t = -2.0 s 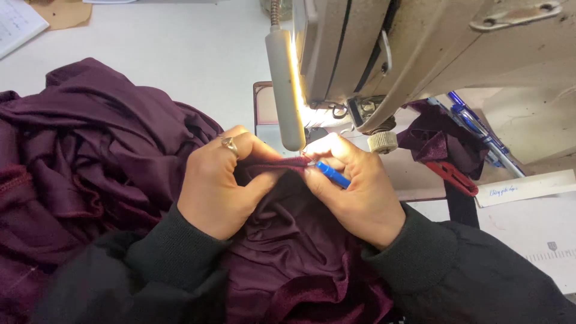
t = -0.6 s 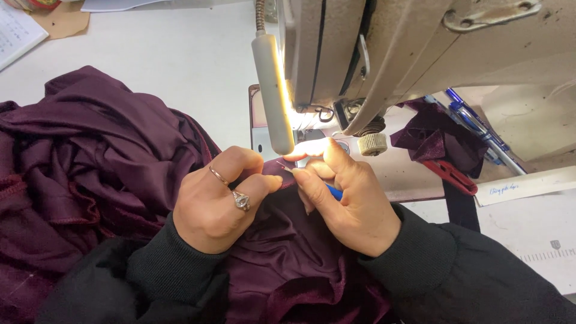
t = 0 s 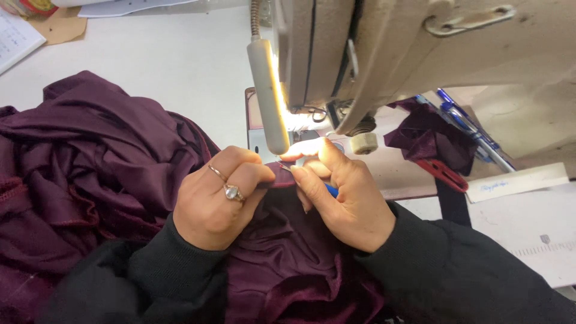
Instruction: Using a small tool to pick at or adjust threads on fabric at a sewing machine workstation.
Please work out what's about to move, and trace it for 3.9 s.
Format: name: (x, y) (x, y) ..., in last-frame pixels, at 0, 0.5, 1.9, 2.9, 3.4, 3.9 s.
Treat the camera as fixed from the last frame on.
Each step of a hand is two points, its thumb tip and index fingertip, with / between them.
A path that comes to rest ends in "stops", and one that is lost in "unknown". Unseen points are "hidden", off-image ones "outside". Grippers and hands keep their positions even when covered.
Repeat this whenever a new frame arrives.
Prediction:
purple velvet garment: (157, 189) (117, 195) (153, 195) (148, 197) stops
blue seam ripper: (327, 187) (361, 177) stops
red thread snips: (441, 173) hidden (304, 194) (297, 190) (295, 191) (308, 190)
left hand: (265, 166)/(264, 178) (228, 174)/(233, 176) (266, 166)/(261, 180) (266, 171)/(258, 188) stops
right hand: (297, 169)/(291, 166) (363, 163)/(351, 146) (307, 201)/(306, 188) (294, 197)/(301, 182) (291, 198)/(298, 183) (297, 193)/(304, 184)

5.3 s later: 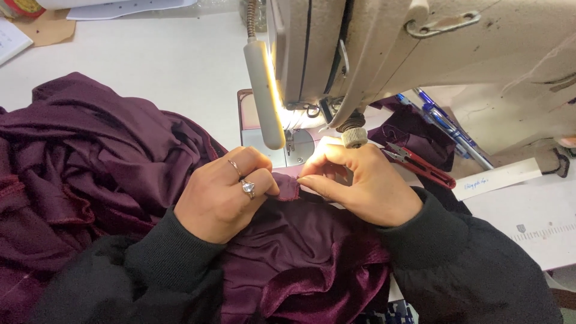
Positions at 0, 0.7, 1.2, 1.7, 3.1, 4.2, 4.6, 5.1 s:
purple velvet garment: (158, 184) (155, 181) (145, 190) (137, 187) (145, 189) stops
blue seam ripper: (355, 172) (355, 172) (345, 198) (301, 171) (312, 180) (310, 181) stops
left hand: (270, 173)/(268, 188) (256, 182)/(259, 173) (262, 178)/(261, 168) (246, 162)/(230, 175) (262, 167)/(261, 179) (240, 164)/(264, 152) (236, 170)/(252, 154) (235, 176)/(243, 172)
right hand: (301, 181)/(302, 189) (346, 160)/(380, 158) (346, 200)/(332, 204) (263, 176)/(248, 158) (267, 183)/(265, 173) (272, 183)/(269, 185) stops

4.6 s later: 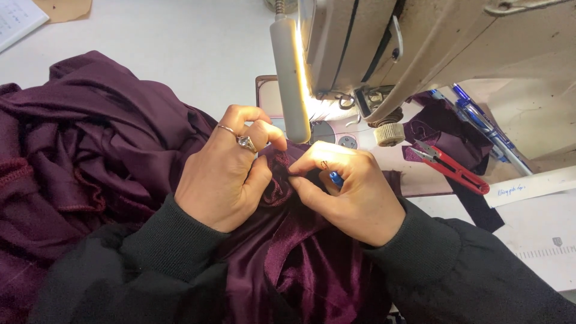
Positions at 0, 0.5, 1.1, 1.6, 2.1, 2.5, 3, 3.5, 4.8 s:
blue seam ripper: (335, 177) (335, 178) (332, 180) (335, 176) (331, 182) (334, 176) (330, 182) (325, 186) (329, 179)
left hand: (255, 159)/(273, 143) (254, 165)/(264, 162) (264, 159)/(280, 151) (260, 164)/(269, 164) (272, 157)/(284, 153) (271, 161)/(279, 164) (272, 161)/(282, 156) (273, 167)/(273, 166) (267, 167)/(271, 166)
right hand: (292, 177)/(291, 181) (292, 177)/(293, 178) (291, 182)/(290, 182) (295, 175)/(294, 173) (295, 180)/(291, 180) (299, 176)/(298, 171) (295, 180)/(294, 179) stops

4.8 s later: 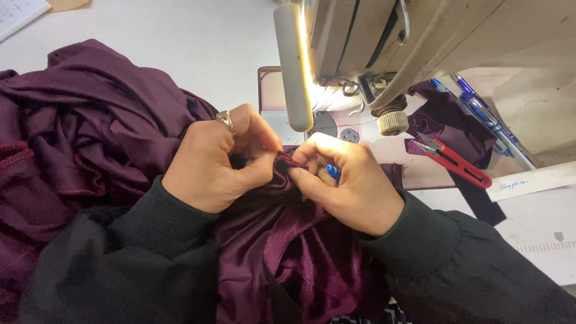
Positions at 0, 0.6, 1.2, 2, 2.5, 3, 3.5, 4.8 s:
purple velvet garment: (157, 162) (157, 162) (162, 161) (166, 155) stops
blue seam ripper: (331, 170) (330, 171) (335, 167) (345, 170) (330, 162) (329, 162) hidden (341, 174)
left hand: (269, 157)/(273, 155) (282, 162)/(280, 170) (293, 160)/(277, 172) (277, 127)/(282, 150) (283, 134)/(281, 156) (296, 152)/(285, 164) (280, 135)/(272, 154) (282, 132)/(287, 151)
right hand: (290, 172)/(296, 173) (290, 173)/(292, 166) (301, 164)/(302, 163) (310, 150)/(298, 138) (297, 160)/(297, 145) (302, 159)/(299, 157) (310, 148)/(291, 140) (304, 155)/(290, 138)

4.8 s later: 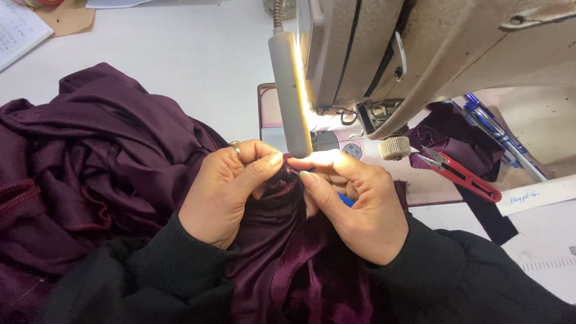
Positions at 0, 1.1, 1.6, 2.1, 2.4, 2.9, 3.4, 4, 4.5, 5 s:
blue seam ripper: (343, 198) (343, 198) (340, 199) (333, 181) (333, 181) (330, 182) (344, 198) stops
left hand: (281, 155)/(287, 174) (283, 158)/(287, 176) (298, 177)/(289, 191) (283, 161)/(284, 179) (292, 173)/(287, 179) (284, 180)/(284, 188) (282, 164)/(275, 181) (277, 155)/(281, 172) stops
right hand: (304, 179)/(290, 161) (306, 177)/(295, 162) (302, 175)/(313, 180) (298, 178)/(297, 171) (303, 179)/(300, 177) (305, 178)/(302, 173) (308, 176)/(293, 164) stops

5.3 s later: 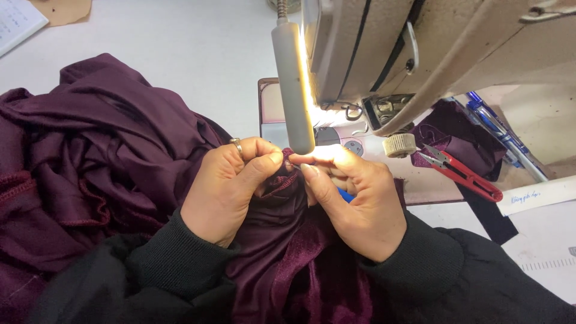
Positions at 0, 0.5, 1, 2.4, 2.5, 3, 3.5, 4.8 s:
blue seam ripper: (344, 193) (343, 193) (342, 194) (341, 193) (341, 193) (339, 193) (341, 190) (331, 177)
left hand: (281, 154)/(284, 172) (280, 156)/(287, 171) (278, 155)/(284, 173) (280, 157)/(286, 174) (283, 158)/(289, 175) (289, 162)/(287, 181) (285, 159)/(288, 175) (291, 170)/(287, 179)
right hand: (307, 172)/(293, 159) (306, 172)/(295, 160) (305, 173)/(294, 160) (306, 172)/(296, 162) (304, 170)/(297, 164) (303, 171)/(306, 170) (301, 165)/(306, 173) (302, 170)/(299, 170)

